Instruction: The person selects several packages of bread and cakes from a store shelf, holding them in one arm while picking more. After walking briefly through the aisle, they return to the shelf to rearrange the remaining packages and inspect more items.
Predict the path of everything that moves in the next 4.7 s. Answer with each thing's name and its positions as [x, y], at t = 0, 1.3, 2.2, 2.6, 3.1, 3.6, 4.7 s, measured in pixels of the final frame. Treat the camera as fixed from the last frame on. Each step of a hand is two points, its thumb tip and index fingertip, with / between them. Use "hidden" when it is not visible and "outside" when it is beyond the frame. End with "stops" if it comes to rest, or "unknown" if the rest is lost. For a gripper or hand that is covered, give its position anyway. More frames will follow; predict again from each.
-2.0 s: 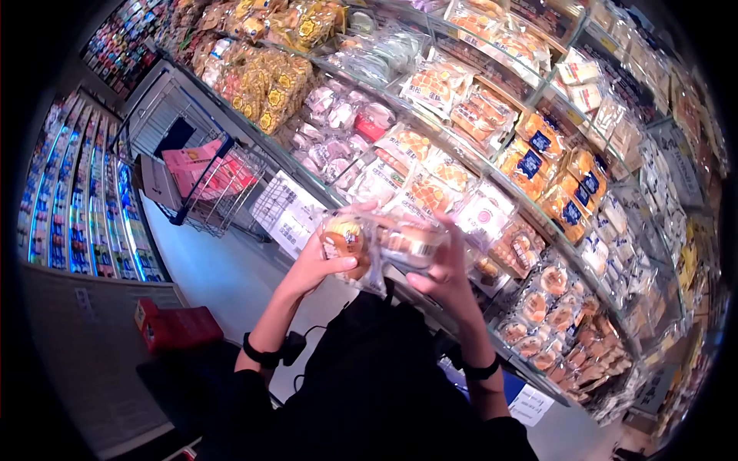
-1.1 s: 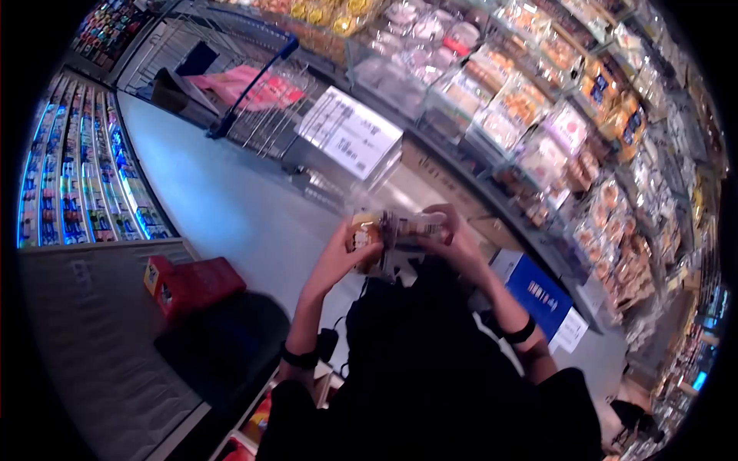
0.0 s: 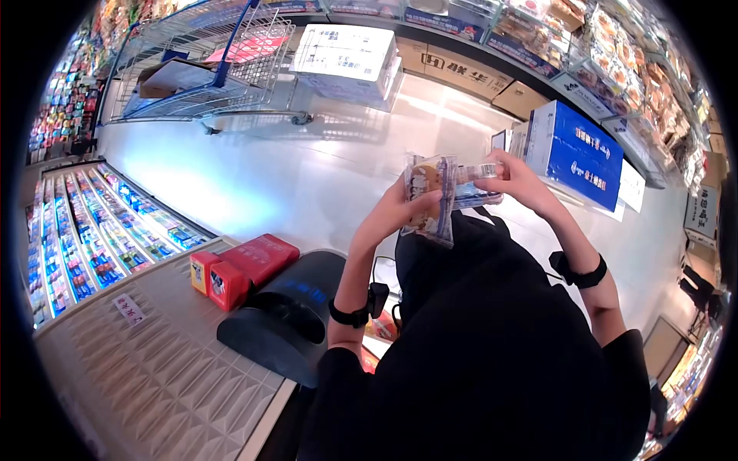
clear packet of golden rice cakes: [429, 196] [449, 64] outside hidden hidden hidden outside
clear packet of golden rice cakes: [475, 184] [528, 49] hidden hidden hidden hidden outside
left hand: [438, 190]/[430, 169] [462, 62]/[439, 30] outside unknown
right hand: [480, 183]/[484, 170] [558, 68]/[558, 38] unknown

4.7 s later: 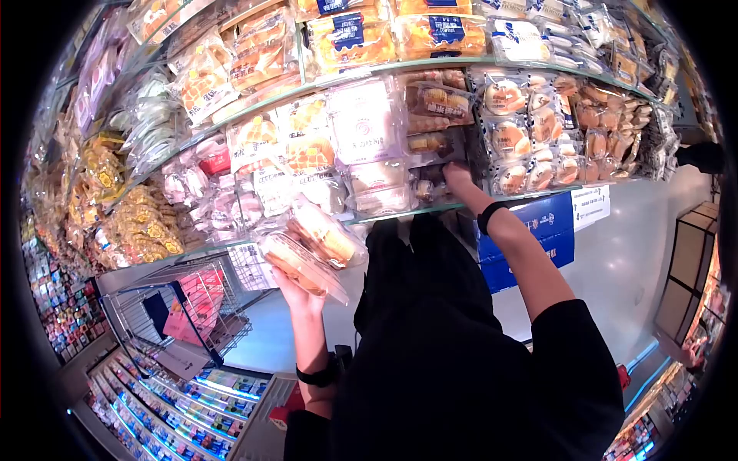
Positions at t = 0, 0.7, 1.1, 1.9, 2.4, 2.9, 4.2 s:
clear packet of golden rice cakes: [300, 266] [317, 262] [329, 253] [355, 232] [357, 205] [375, 210] [358, 236]
clear packet of golden rice cakes: [325, 232] [350, 231] [362, 226] [391, 206] [391, 177] [402, 175] [431, 185]
left hand: [266, 264]/[290, 230] [278, 256]/[311, 215] [294, 244]/[331, 212] [323, 222]/[355, 199] [318, 187]/[355, 164] [340, 193]/[369, 170] [330, 215]/[356, 200]
right hand: [449, 171]/[449, 171] [448, 178]/[448, 174] [453, 132]/[458, 132] [459, 109]/[462, 88] [432, 132]/[431, 119] [410, 182]/[406, 148] [448, 172]/[450, 173]

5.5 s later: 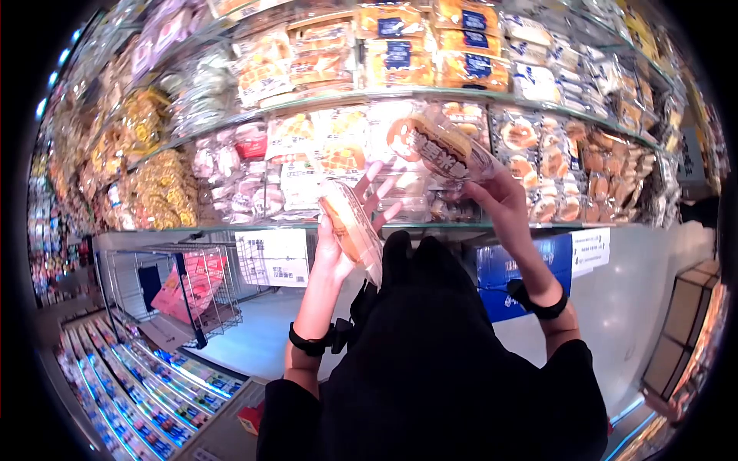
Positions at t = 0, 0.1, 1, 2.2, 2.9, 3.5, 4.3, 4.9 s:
clear packet of golden rice cakes: [352, 228] [337, 231] [269, 243] [256, 249] [306, 231] [316, 227] [359, 223] [361, 228]
clear packet of golden rice cakes: [445, 146] [415, 143] [277, 189] [342, 174] [450, 204] [450, 207] hidden hidden
clear packet of golden rice cakes: hidden hidden hidden hidden hidden hidden [444, 205] [459, 182]
left hand: [321, 210]/[362, 163] [300, 216]/[349, 163] [227, 254]/[260, 199] [222, 256]/[250, 196] [274, 225]/[301, 181] [283, 223]/[310, 185] [334, 219]/[353, 187] [335, 225]/[358, 184]
right hand: [467, 185]/[462, 166] [440, 184]/[440, 163] [332, 202]/[313, 218] [384, 187]/[375, 186] [469, 195]/[471, 194] [466, 195]/[468, 194] [451, 205]/[450, 193] [477, 195]/[475, 174]

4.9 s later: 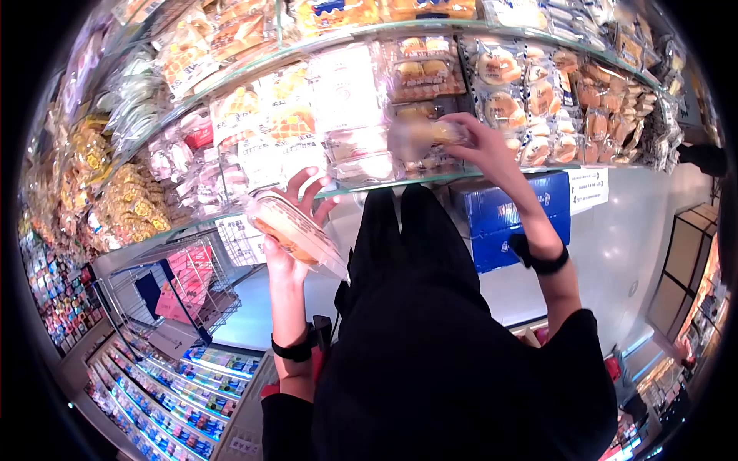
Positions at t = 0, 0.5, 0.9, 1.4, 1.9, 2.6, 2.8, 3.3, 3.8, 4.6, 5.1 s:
clear packet of golden rice cakes: [295, 232] [261, 281] [220, 328] [204, 363] [194, 362] [206, 357] [180, 381] [174, 379] [170, 398] [174, 400] [232, 385]
clear packet of golden rice cakes: [427, 135] [321, 201] [244, 238] [213, 288] [199, 300] [196, 292] [173, 316] [177, 328] [169, 334] [156, 329] [154, 289]
left hand: [260, 239]/[286, 173] [246, 290]/[251, 196] [201, 343]/[209, 249] [204, 380]/[192, 297] [196, 377]/[179, 297] [213, 356]/[194, 290] [190, 399]/[166, 311] [182, 396]/[172, 317] [187, 411]/[167, 343] [186, 409]/[136, 316] [263, 391]/[205, 289]
right hand: [451, 149]/[446, 122] [366, 225]/[348, 152] [300, 250]/[275, 179] [283, 284]/[249, 318] [257, 313]/[196, 272] [237, 307]/[210, 323] [224, 317]/[172, 302] [234, 346]/[175, 326] [228, 329]/[173, 332] [203, 316]/[147, 298] [86, 243]/[106, 250]

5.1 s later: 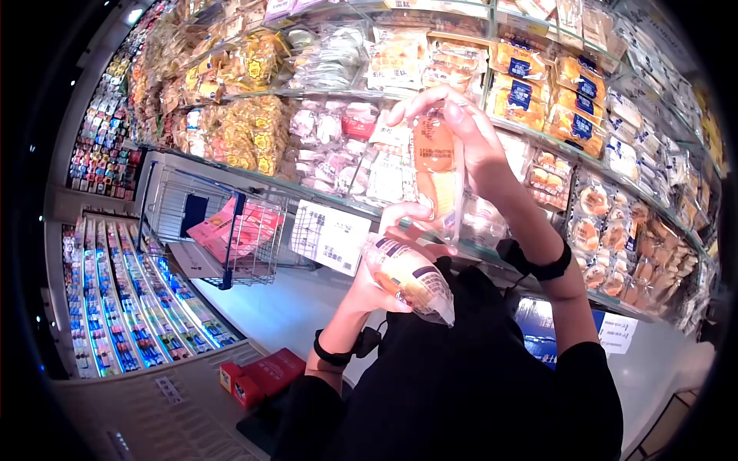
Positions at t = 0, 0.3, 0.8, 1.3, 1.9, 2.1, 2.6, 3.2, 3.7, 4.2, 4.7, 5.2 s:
clear packet of golden rice cakes: [409, 277] [410, 275] [395, 219] [355, 207] [379, 184] [382, 185] [396, 180] stops
clear packet of golden rice cakes: [432, 167] [439, 171] [431, 202] [377, 202] [391, 186] [394, 188] hidden hidden hidden hidden hidden hidden
clear packet of golden rice cakes: hidden hidden hidden hidden hidden hidden hidden hidden [512, 243] [537, 228] [506, 193] [447, 162]
left hand: [413, 304]/[420, 206] [412, 291]/[419, 206] [362, 207]/[398, 190] [340, 191]/[361, 185] [404, 175]/[388, 160] [399, 174]/[383, 157] [423, 201]/[422, 192] [444, 226]/[447, 219] [455, 230]/[459, 223] [490, 238]/[496, 212] [481, 196]/[474, 156] [406, 165]/[408, 137]
right hand: [449, 100]/[411, 116] [458, 109]/[423, 118] [425, 236]/[432, 215] [476, 252]/[481, 234] [522, 242]/[523, 234] [542, 239]/[542, 236] [525, 242]/[524, 234] [520, 242]/[516, 239] [521, 242]/[515, 237] [557, 248]/[559, 248] [547, 232]/[551, 237] [514, 178]/[507, 184]

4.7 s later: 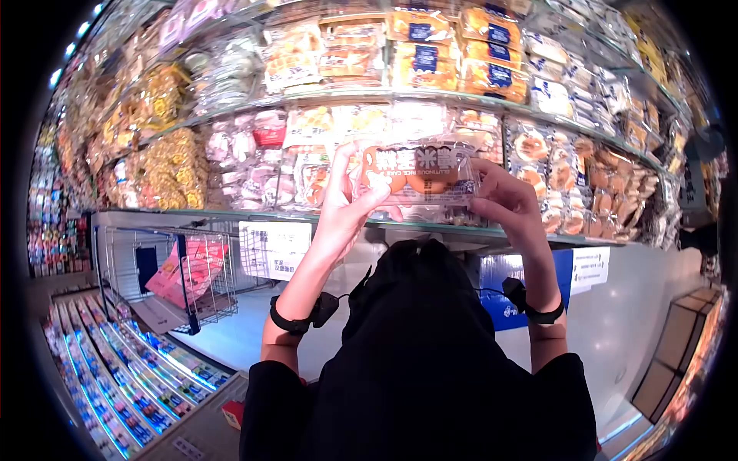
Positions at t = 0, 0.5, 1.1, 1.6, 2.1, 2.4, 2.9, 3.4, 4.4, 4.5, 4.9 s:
clear packet of golden rice cakes: [415, 171] [334, 159] [292, 172] [369, 186] [464, 189] [458, 202] hidden hidden hidden hidden hidden
clear packet of golden rice cakes: hidden hidden hidden hidden hidden hidden hidden hidden [465, 206] [470, 195] [437, 160]
left hand: [385, 183]/[370, 140] [290, 176]/[292, 143] [272, 209]/[263, 169] [359, 214]/[335, 179] [421, 211]/[420, 187] [422, 216]/[422, 198] [409, 216]/[409, 202] [415, 210]/[416, 198] [406, 208]/[408, 195] [415, 205]/[412, 181] [404, 185]/[389, 130]
right hand: [474, 201]/[481, 205] [413, 155]/[407, 164] [360, 122]/[358, 139] [396, 181]/[388, 119] [476, 195]/[478, 175] [469, 200]/[456, 189] [461, 198]/[458, 188] [465, 211]/[463, 209] [481, 210]/[484, 209] [488, 198]/[491, 198] [484, 175]/[483, 174]

